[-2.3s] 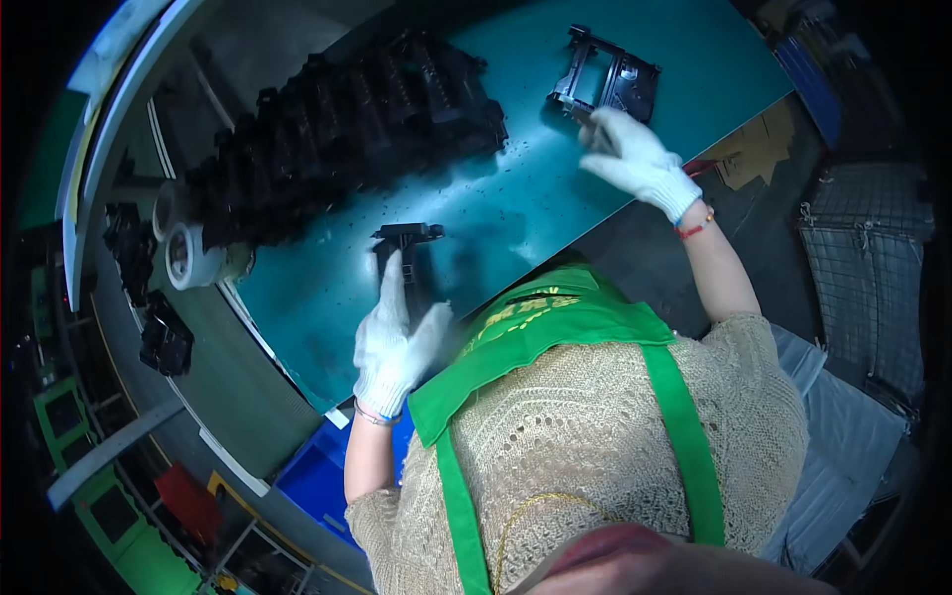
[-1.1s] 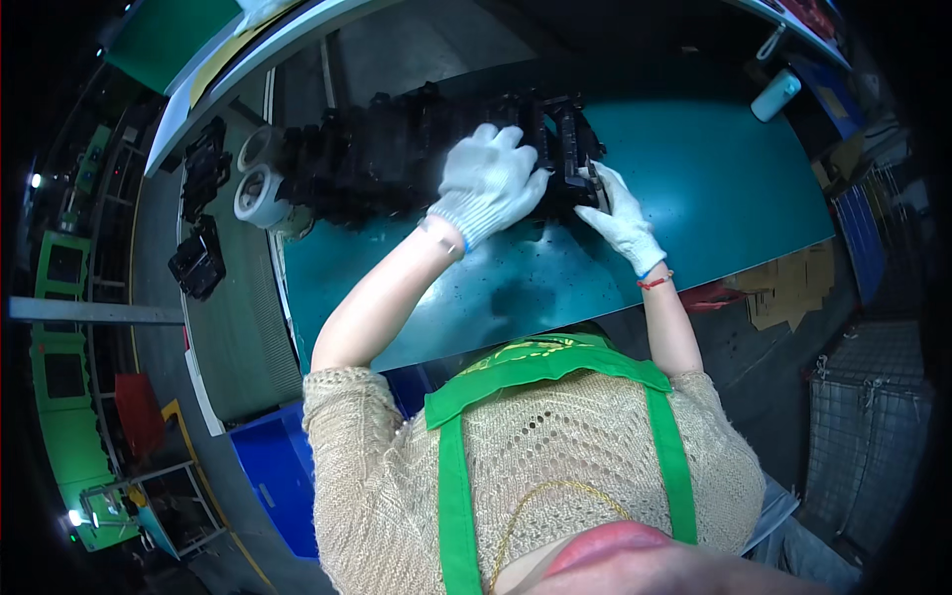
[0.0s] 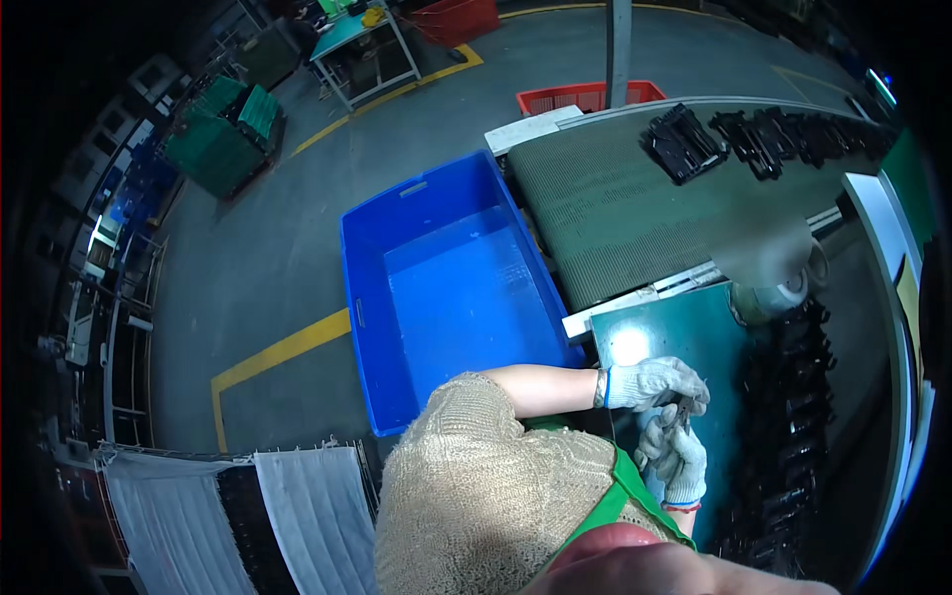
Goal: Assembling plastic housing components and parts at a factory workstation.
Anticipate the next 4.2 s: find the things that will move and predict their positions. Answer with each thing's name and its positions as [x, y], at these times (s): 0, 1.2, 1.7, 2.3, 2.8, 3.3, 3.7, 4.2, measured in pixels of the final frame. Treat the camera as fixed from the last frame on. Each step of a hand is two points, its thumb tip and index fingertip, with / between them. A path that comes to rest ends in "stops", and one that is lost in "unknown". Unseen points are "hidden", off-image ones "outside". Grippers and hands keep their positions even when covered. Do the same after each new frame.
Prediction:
black plastic housing frame: [683, 149] [691, 142] [687, 137] [700, 182] [660, 387] [670, 493] [676, 488] [673, 501]
black plastic housing frame: [683, 141] [685, 145] [678, 137] [699, 189] [664, 348] [668, 442] [668, 364] [697, 381]
cutting pliers: [669, 424] [697, 380] [693, 384] [706, 374] [727, 412] [722, 489] [711, 519] [713, 516]
left hand: [696, 389]/[702, 397] [698, 187]/[692, 163] [693, 155]/[694, 141] [726, 210]/[709, 180] [694, 347]/[685, 329] [701, 442]/[683, 429] [698, 384]/[685, 363] [691, 459]/[711, 431]
right hand: [683, 431]/[670, 417] [694, 386]/[704, 384] [690, 390]/[697, 387] [700, 380]/[708, 377] [700, 402]/[709, 400] [699, 476]/[712, 471] [695, 501]/[703, 505] [689, 496]/[703, 501]

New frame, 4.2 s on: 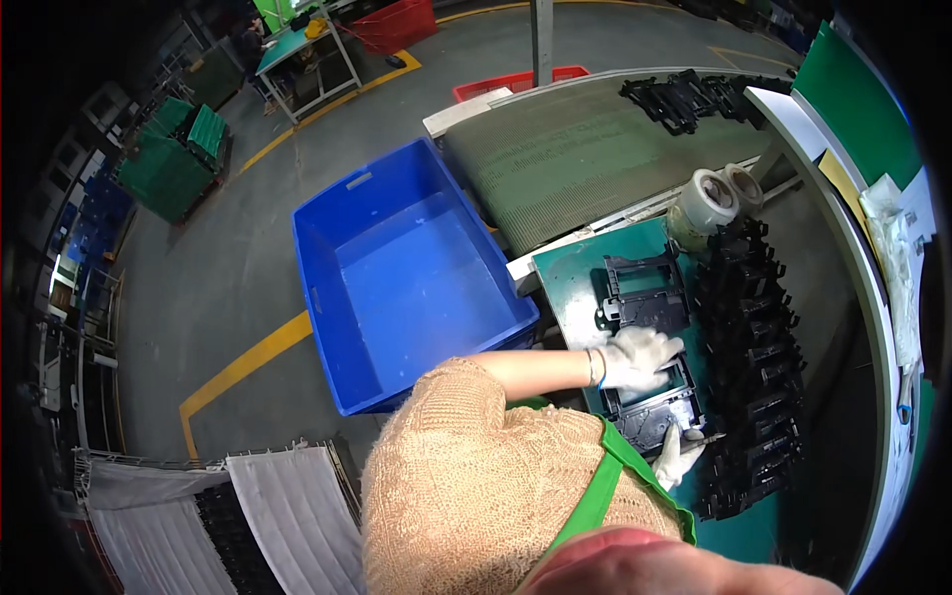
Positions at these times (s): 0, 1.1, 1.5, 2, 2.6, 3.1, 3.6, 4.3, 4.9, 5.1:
black plastic housing frame: [652, 409] [646, 400] [645, 401] [638, 383] [634, 382] [632, 388] [619, 385] [624, 375] [628, 341] [603, 302]
cutting pliers: [702, 442] [669, 442] [668, 438] [662, 438] [654, 433] [645, 428] [689, 393] [690, 386] [724, 400] [691, 387]
left hand: [661, 376]/[674, 346] [638, 379]/[650, 352] [634, 380]/[642, 359] [630, 361]/[638, 344] [638, 366]/[628, 349] [626, 357]/[640, 334] [623, 352]/[642, 343] [622, 340]/[654, 348] [598, 340]/[601, 328] [573, 298]/[581, 307]
right hand: [671, 426]/[687, 429] [662, 456]/[675, 448] [665, 456]/[679, 447] [661, 452]/[669, 445] [652, 447]/[666, 432] [646, 448]/[661, 431] [685, 423]/[697, 397] [694, 414]/[699, 387] [702, 396]/[719, 368] [673, 384]/[689, 358]

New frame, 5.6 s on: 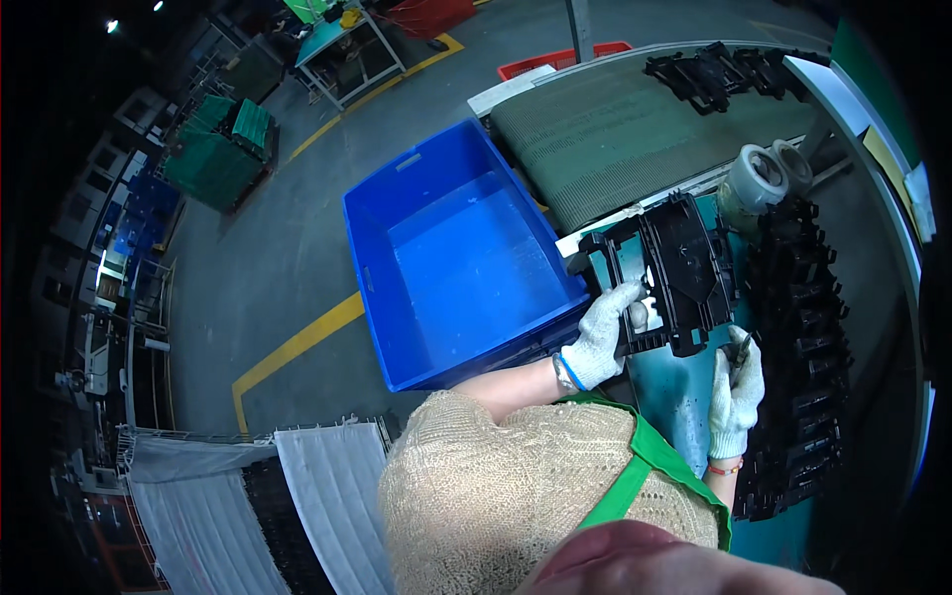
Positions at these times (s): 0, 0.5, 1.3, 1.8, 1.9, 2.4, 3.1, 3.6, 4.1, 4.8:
black plastic housing frame: [665, 277] [677, 288] [681, 307] [687, 310] [689, 310] [699, 302] [685, 292] [608, 223] [633, 252] [587, 260]
cutting pliers: [736, 357] [732, 355] [744, 367] [746, 381] [747, 380] [759, 374] [750, 367] [702, 293] [696, 289] [684, 291]
left hand: [635, 283]/[645, 294] [649, 296]/[653, 313] [655, 322]/[658, 320] [666, 336]/[671, 312] [670, 334]/[675, 310] [670, 317]/[679, 298] [658, 301]/[665, 300] [585, 241]/[599, 243] [602, 263]/[619, 262] [575, 259]/[582, 252]
right hand: [720, 355]/[733, 329] [718, 357]/[730, 338] [713, 373]/[727, 349] [719, 376]/[729, 359] [720, 374]/[730, 357] [736, 371]/[747, 350] [723, 360]/[730, 343] [687, 306]/[704, 276] [688, 297]/[704, 280] [680, 308]/[691, 281]

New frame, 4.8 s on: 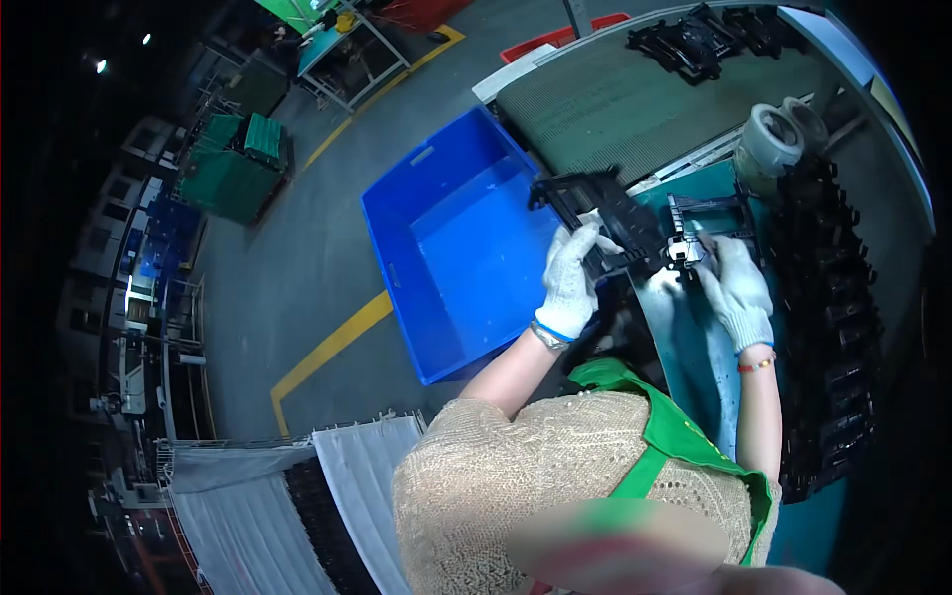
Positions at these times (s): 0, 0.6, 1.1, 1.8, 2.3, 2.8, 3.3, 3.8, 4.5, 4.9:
black plastic housing frame: [599, 223] [556, 208] [621, 158] [796, 541] [814, 488] [810, 506] [810, 506] [810, 506] hidden hidden
black plastic housing frame: [711, 235] [714, 235] [732, 270] [750, 594] [796, 512] [799, 530] [799, 530] [799, 530] hidden hidden
cutting pliers: [705, 250] [673, 253] [765, 325] outside [761, 540] [750, 563] [761, 466] [750, 355] stops
stack of black plastic housings: [829, 379] [829, 379] [829, 379] [829, 379] [829, 379] [829, 379] [829, 379] [829, 379] [811, 432] [818, 429]
left hand: [588, 223]/[595, 217] [574, 208]/[571, 198] [612, 198]/[613, 162] [787, 561]/[826, 522] [803, 510]/[815, 494] [788, 434]/[810, 428] [806, 426]/[844, 381] [828, 421]/[846, 367] [820, 422]/[845, 367] [824, 424]/[852, 375]
right hand: [702, 268]/[711, 239] [680, 276]/[690, 260] [726, 340]/[734, 304] [720, 586]/outside [758, 522]/[776, 529] [755, 543]/[765, 544] [723, 342]/[743, 328] [802, 529]/[796, 542] [821, 481]/[811, 479] [828, 485]/[814, 482]

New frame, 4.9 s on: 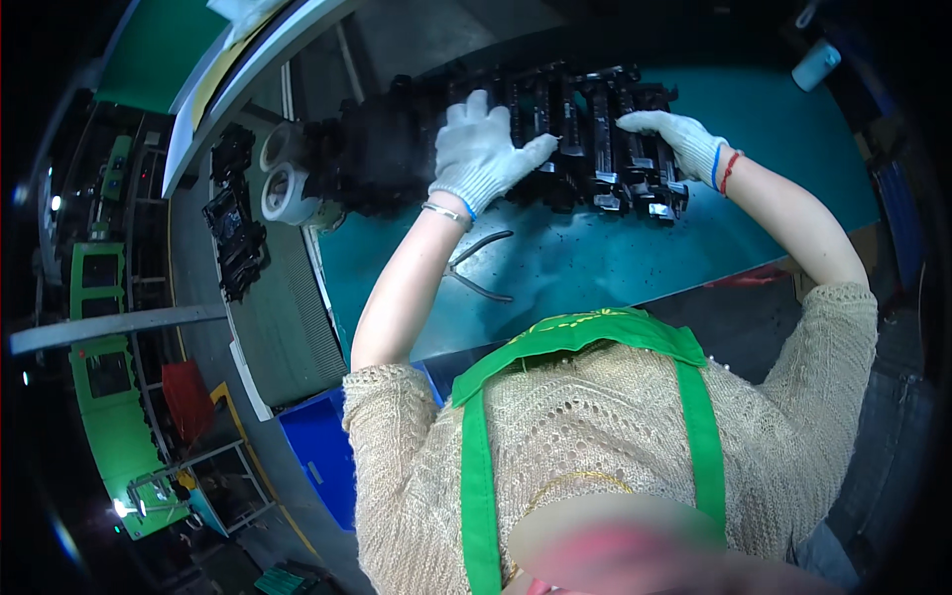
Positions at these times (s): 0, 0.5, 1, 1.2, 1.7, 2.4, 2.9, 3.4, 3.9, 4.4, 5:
stack of black plastic housings: [565, 141] [547, 138] [568, 142] [562, 139] [557, 134] [503, 116] [526, 90] [590, 123] [591, 128] [619, 40] [444, 322]
left hand: [549, 145]/[501, 105] [443, 124]/[394, 115] [479, 117]/[460, 111] [472, 118]/[449, 109] [473, 131]/[460, 113] [481, 93]/[491, 99] [523, 89]/[536, 92] [544, 87]/[545, 93] [538, 90]/[545, 95] [546, 87]/[450, 29] [504, 524]/[448, 509]
right hand: [623, 120]/[630, 130] [626, 121]/[640, 121] [648, 119]/[643, 129] [641, 118]/[646, 129] [629, 117]/[638, 125] [580, 99]/[591, 96] [607, 100]/[626, 106] [666, 108]/[649, 111] [633, 102]/[621, 98] [711, 51]/[700, 19] [506, 333]/[452, 290]

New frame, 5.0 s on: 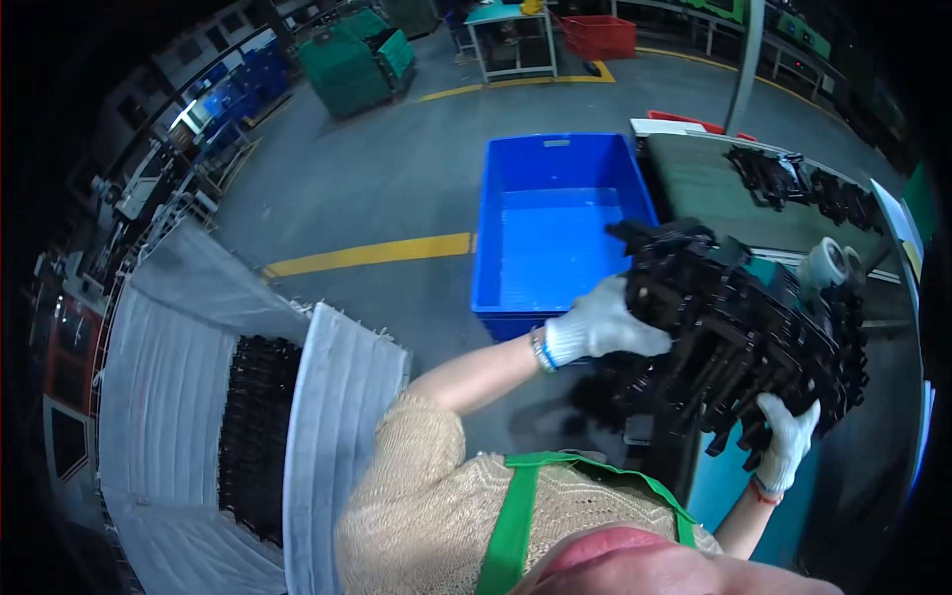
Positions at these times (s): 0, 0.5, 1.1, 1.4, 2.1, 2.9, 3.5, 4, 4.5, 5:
stack of black plastic housings: [721, 339] [548, 342] [479, 331] [457, 390] [432, 372] [425, 400] [421, 391] [429, 393] [429, 393] hidden
left hand: [664, 348]/[678, 305] [389, 437]/[392, 400] [427, 448]/[417, 426] [424, 482]/[418, 475] [355, 405]/[360, 403] [354, 413]/[360, 415] [353, 404]/[359, 412] [369, 403]/[351, 407] [459, 444]/[461, 427] [604, 430]/[599, 427]
right hand: [768, 394]/[791, 369] [499, 400]/[509, 356] [505, 358]/[487, 326] [457, 381]/[438, 347] [364, 353]/[369, 354] [352, 372]/[361, 367] [357, 368]/[374, 352] [372, 366]/[370, 348] [401, 420]/[406, 402] [584, 397]/[591, 400]

